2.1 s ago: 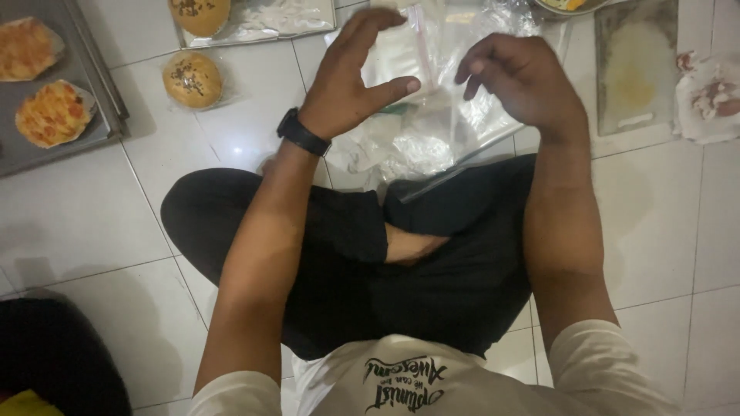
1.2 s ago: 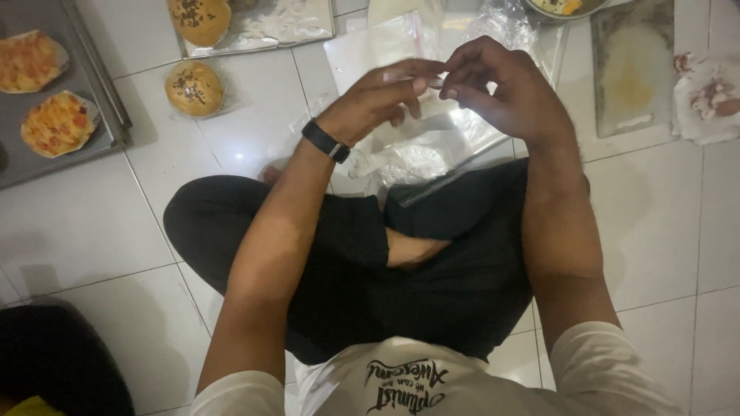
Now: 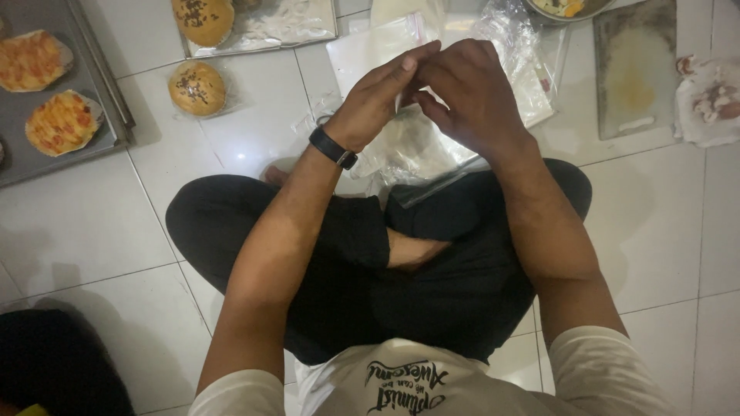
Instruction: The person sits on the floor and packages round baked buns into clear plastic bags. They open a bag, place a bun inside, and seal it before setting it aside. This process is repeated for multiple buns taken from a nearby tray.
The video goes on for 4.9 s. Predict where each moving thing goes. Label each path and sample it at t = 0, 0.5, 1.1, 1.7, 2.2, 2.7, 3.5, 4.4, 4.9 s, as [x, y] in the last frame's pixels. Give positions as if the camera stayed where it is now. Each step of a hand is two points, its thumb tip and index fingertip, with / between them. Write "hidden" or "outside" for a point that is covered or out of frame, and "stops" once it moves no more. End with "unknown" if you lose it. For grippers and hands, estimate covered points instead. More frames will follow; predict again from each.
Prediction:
clear plastic bag: hidden hidden hidden hidden hidden [391, 68] [425, 118] [395, 102] [397, 106]
stack of clear plastic bags: [372, 49] [372, 49] [372, 49] [372, 49] [372, 49] [383, 69] [373, 57] stops
left hand: [411, 60]/[436, 45] [405, 55]/[425, 26] [406, 84]/[429, 51] [398, 86]/[427, 61] [403, 97]/[419, 68] [364, 95]/[357, 71] [402, 80]/[395, 45] [397, 60]/[405, 78] [395, 64]/[408, 84]
right hand: [419, 91]/[416, 86] [416, 73]/[413, 80] [416, 79]/[414, 89] [411, 90]/[409, 91] [413, 105]/[409, 101] [417, 96]/[425, 64] [441, 87]/[434, 79] [408, 73]/[402, 76] [411, 80]/[414, 89]

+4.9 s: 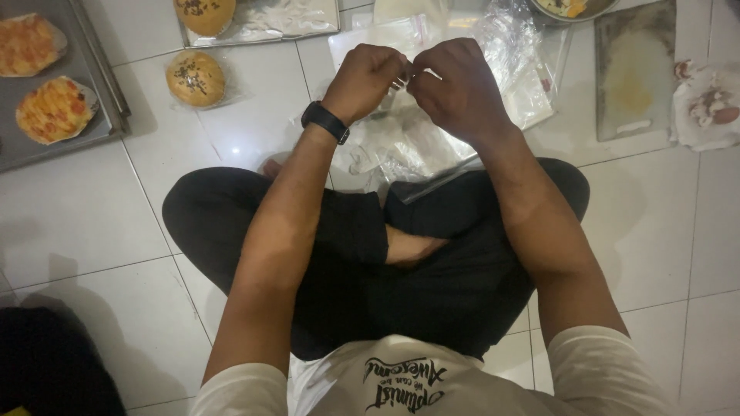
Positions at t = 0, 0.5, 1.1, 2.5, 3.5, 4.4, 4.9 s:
round bun with chocolate sprinkles: [206, 9] [206, 9] [206, 9] [206, 9] hidden hidden [274, 35]
clear plastic bag: [401, 102] [401, 93] hidden [367, 28] outside outside outside
left hand: [400, 60]/[412, 81] [406, 47]/[398, 58] [424, 77]/[412, 86] [399, 42]/[380, 5] outside outside outside
right hand: [415, 76]/[419, 86] [421, 89]/[417, 88] [397, 96]/[400, 92] [332, 52]/[328, 7] [231, 1]/outside [175, 13]/outside [258, 75]/outside

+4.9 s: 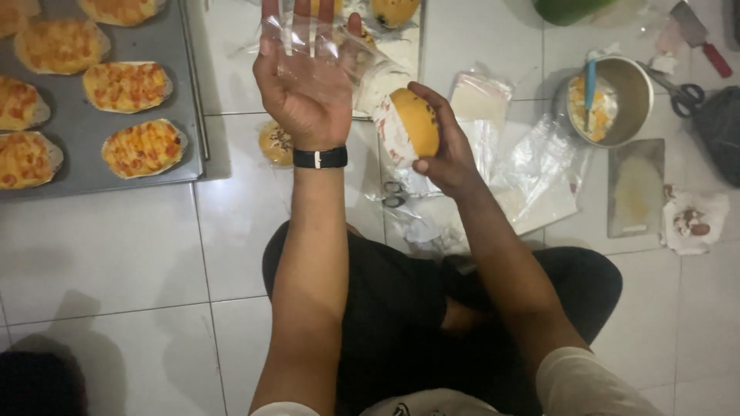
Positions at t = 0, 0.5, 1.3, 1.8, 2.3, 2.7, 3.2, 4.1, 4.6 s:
round bun with chocolate sprinkles: [409, 125] [415, 112] [418, 108] [413, 111] [412, 101] [428, 108] [476, 150] [530, 167] [494, 191]
clear plastic bag: [314, 55] [345, 71] [358, 71] [380, 87] [401, 93] [424, 105] [479, 148] [518, 166] [488, 187]
left hand: [267, 45]/[271, 3] [307, 58]/[299, 2] [338, 57]/[314, 2] [352, 64]/[334, 9] [364, 68]/[358, 12] [383, 79]/[422, 54] [447, 116]/[480, 110] [495, 159]/[494, 185] [470, 168]/[472, 170]
right hand: [417, 161]/[413, 86] [405, 151]/[441, 87] [404, 140]/[450, 89] [395, 142]/[449, 90] [388, 142]/[451, 92] [457, 143]/[492, 96] [529, 171]/[524, 168] [572, 161]/[571, 157] [536, 165]/[523, 166]

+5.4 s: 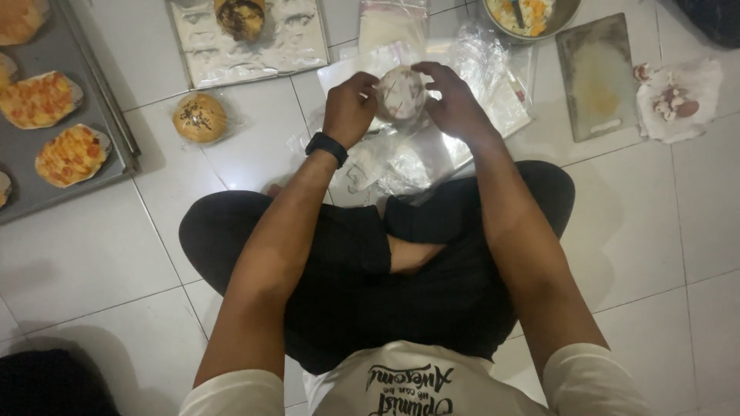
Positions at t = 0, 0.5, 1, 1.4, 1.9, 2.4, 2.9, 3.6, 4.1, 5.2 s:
round bun with chocolate sprinkles: [400, 95] [397, 104] [396, 111] [392, 106] [397, 109] [395, 112] [389, 115] [394, 122] [404, 103] [403, 102]
clear plastic bag: [400, 95] [397, 102] [396, 108] [392, 104] [398, 104] [395, 107] [389, 110] [394, 116] [404, 103] [403, 102]
left hand: [371, 96]/[378, 87] [380, 91]/[368, 78] [370, 96]/[378, 95] [367, 91]/[367, 93] [375, 91]/[374, 93] [369, 96]/[376, 84] [380, 87]/[386, 86] [391, 94]/[397, 95] [381, 81]/[382, 86] [376, 83]/[383, 85]
right hand: [428, 99]/[416, 69] [417, 77]/[414, 69] [417, 93]/[406, 89] [421, 90]/[415, 89] [426, 82]/[429, 63] [430, 79]/[424, 61] [397, 83]/[395, 76] [401, 89]/[403, 85] [551, 26]/[551, 31] [424, 92]/[421, 80]

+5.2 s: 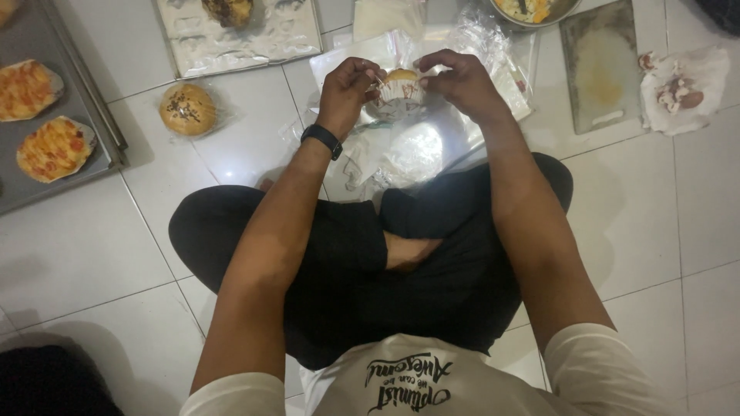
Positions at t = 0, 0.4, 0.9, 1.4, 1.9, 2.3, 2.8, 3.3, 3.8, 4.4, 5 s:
round bun with chocolate sprinkles: [400, 91] [398, 93] [399, 92] [396, 98] [398, 98] [405, 104] [302, 91] [256, 104] stops
clear plastic bag: [400, 91] [398, 93] [399, 90] [396, 98] [398, 98] [405, 104] [302, 91] [256, 104] stops
stack of clear plastic bags: [356, 58] [356, 58] [356, 58] [356, 58] [356, 58] [356, 58] [356, 58] [356, 58] [365, 92] stops
left hand: [372, 72]/[378, 73] [370, 72]/[375, 73] [370, 86]/[369, 68] [363, 92]/[369, 92] [379, 88]/[366, 96] [392, 102]/[386, 91] [293, 113]/[289, 70] [248, 109]/[249, 62] [312, 108]/[317, 90] [317, 107]/[321, 83] [337, 106]/[329, 68]
right hand: [421, 82]/[418, 69] [414, 75]/[417, 74] [430, 69]/[434, 64] [436, 82]/[421, 82] [423, 77]/[437, 84] [425, 72]/[416, 98] [307, 94]/[321, 60] [341, 133]/[325, 118] [427, 108]/[418, 110] [420, 80]/[419, 74] [409, 77]/[412, 70]

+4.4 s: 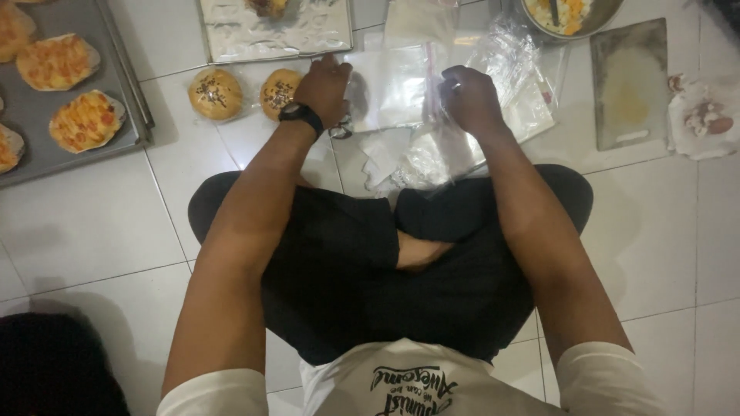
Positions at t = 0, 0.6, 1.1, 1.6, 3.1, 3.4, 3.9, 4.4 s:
clear plastic bag: [391, 87] [396, 85] [403, 83] [444, 123] [424, 123] [408, 69] [404, 64] [399, 68]
stack of clear plastic bags: [387, 88] [390, 85] [393, 84] [394, 87] [400, 75] stops
left hand: [339, 102]/[346, 78] [359, 102]/[355, 64] [348, 96]/[356, 89] [351, 102]/[359, 89] [415, 92]/[416, 98] [383, 39]/[385, 42] [383, 42]/[386, 42] [371, 26]/[391, 67]
right hand: [444, 83]/[443, 76] [432, 78]/[437, 72] [439, 74]/[446, 65] [447, 120]/[463, 105] [452, 99]/[442, 96] [471, 88]/[467, 67] [444, 53]/[470, 14] [467, 44]/[463, 43]

